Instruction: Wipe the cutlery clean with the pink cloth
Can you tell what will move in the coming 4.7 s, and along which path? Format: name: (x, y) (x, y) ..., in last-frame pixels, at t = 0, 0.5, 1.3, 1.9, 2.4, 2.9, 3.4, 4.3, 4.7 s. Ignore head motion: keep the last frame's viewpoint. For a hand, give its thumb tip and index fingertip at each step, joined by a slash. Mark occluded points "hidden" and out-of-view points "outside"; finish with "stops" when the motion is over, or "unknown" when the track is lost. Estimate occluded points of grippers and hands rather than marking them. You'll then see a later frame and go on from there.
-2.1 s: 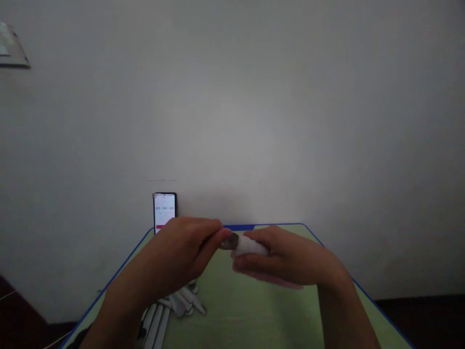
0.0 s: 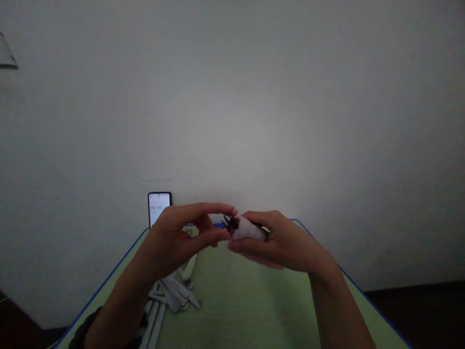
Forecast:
small fork with white handle: (232, 225) (229, 221) (230, 224) (230, 227) (225, 246) (223, 260) stops
pink and white cloth: (249, 234) (242, 230) (243, 235) (248, 235) (251, 260) (231, 256) (231, 254) (229, 252) (227, 255)
left hand: (227, 231)/(232, 211) (229, 223)/(228, 208) (230, 228)/(231, 214) (221, 226)/(222, 235) (234, 238)/(219, 260) (223, 263)/(216, 282) stops
right hand: (232, 246)/(234, 241) (227, 245)/(232, 239) (228, 246)/(229, 240) (238, 248)/(243, 244) (229, 257)/(232, 262) (229, 268)/(229, 263) (234, 252)/(228, 247) (231, 247)/(227, 244) (228, 251)/(223, 247)

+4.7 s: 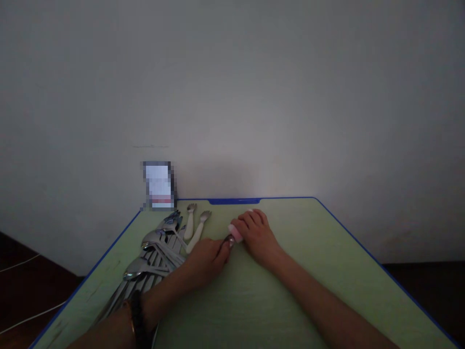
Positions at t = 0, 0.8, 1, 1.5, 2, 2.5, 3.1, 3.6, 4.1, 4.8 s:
right hand: (237, 229)/(231, 224) (239, 231)/(231, 226) (239, 232)/(230, 226) (245, 233)/(235, 220) (244, 235)/(235, 222) (244, 235)/(235, 223) (244, 236)/(234, 224) (242, 234)/(234, 225) (239, 233)/(233, 227) (245, 231)/(236, 222)

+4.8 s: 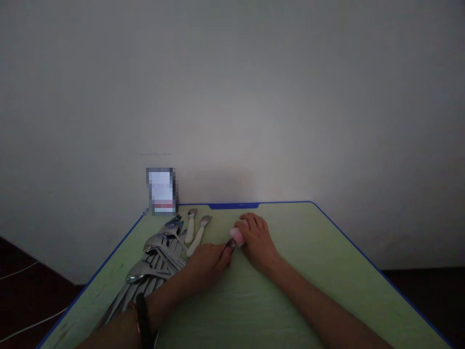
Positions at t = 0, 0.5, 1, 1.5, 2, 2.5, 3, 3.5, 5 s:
pink and white cloth: (238, 236) (242, 230) (242, 231) (234, 239) (240, 232) (240, 232) (234, 239) (247, 226) (242, 235)
left hand: (230, 248)/(227, 262) (230, 249)/(227, 262) (228, 250)/(227, 259) (229, 246)/(226, 261) (230, 248)/(220, 261) (232, 250)/(220, 265) (232, 248)/(222, 260) (230, 248)/(221, 263) (227, 251)/(227, 237)
right hand: (243, 235)/(235, 226) (248, 226)/(241, 219) (246, 226)/(240, 221) (238, 233)/(232, 229) (245, 233)/(237, 224) (245, 235)/(237, 223) (237, 238)/(229, 230) (252, 228)/(244, 217) (244, 234)/(236, 227)

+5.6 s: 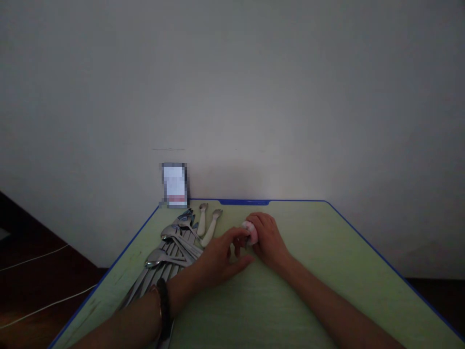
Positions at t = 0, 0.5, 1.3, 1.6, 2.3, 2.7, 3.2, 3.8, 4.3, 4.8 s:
small fork with white handle: (246, 238) (246, 226) (245, 241) (245, 230) (239, 241) (247, 237) (242, 239) (240, 231) (234, 232) (227, 233)
pink and white cloth: (251, 232) (256, 223) (250, 238) (253, 228) (247, 238) (256, 228) (248, 234) (255, 228) (246, 231) (264, 213)
left hand: (246, 256)/(249, 237) (235, 238)/(237, 224) (243, 241)/(244, 236) (236, 235)/(240, 230) (239, 244)/(237, 249) (240, 241)/(236, 252) (237, 240)/(236, 251) (228, 222)/(233, 231) (236, 226)/(238, 230) (222, 220)/(230, 231)
right hand: (251, 232)/(244, 223) (257, 228)/(253, 211) (244, 240)/(241, 233) (254, 230)/(248, 221) (252, 229)/(244, 225) (261, 225)/(253, 217) (252, 228)/(246, 226) (256, 231)/(254, 230) (249, 236)/(247, 227) (264, 218)/(262, 206)

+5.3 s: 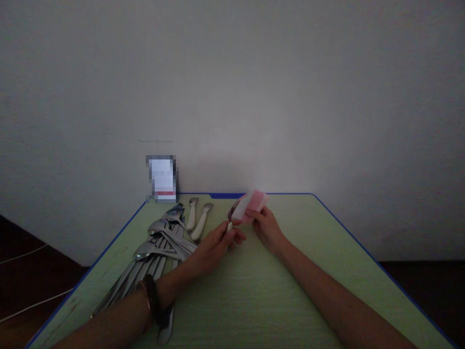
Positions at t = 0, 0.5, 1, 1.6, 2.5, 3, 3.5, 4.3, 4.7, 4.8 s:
small fork with white handle: (230, 223) (234, 219) (235, 220) (227, 217) (237, 228) (232, 223) (236, 231) (235, 228) stops
left hand: (237, 228)/(240, 229) (233, 223)/(233, 237) (234, 225)/(233, 238) (230, 228)/(231, 233) (236, 236)/(240, 242) (234, 228)/(235, 237) (238, 236)/(242, 240) (235, 232)/(238, 241) (235, 231)/(238, 243) (235, 231)/(236, 244)
right hand: (246, 211)/(246, 205) (249, 205)/(243, 205) (250, 208)/(243, 206) (254, 204)/(243, 208) (249, 205)/(238, 214) (244, 210)/(243, 208) (240, 212)/(239, 220) (243, 208)/(241, 218) (241, 209)/(237, 219) (239, 210)/(234, 219)

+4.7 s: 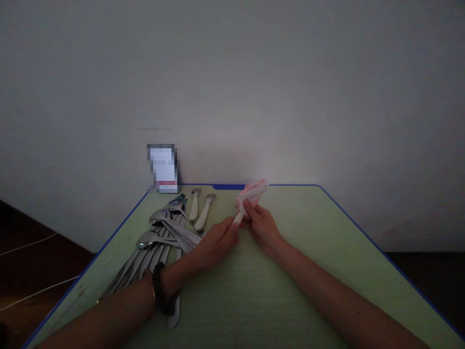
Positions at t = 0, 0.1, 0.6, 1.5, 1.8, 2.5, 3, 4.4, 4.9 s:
small fork with white handle: (238, 219) (238, 217) (239, 216) (239, 217) (238, 217) (242, 165) (223, 157) (208, 152) (223, 183)
pink and white cloth: (251, 196) (250, 194) (257, 189) (251, 196) (250, 198) (269, 144) (269, 139) (261, 151) (251, 168)
left hand: (239, 221)/(242, 233) (239, 221)/(240, 234) (238, 220)/(243, 228) (238, 222)/(242, 231) (239, 221)/(242, 231) (242, 170)/(233, 195) (224, 154)/(216, 183) (213, 152)/(215, 148) (217, 159)/(219, 160)
right hand: (245, 199)/(241, 210) (243, 200)/(238, 209) (252, 194)/(246, 197) (248, 196)/(245, 212) (246, 198)/(239, 214) (261, 145)/(254, 168) (266, 148)/(261, 143) (274, 141)/(271, 143) (251, 166)/(250, 163)

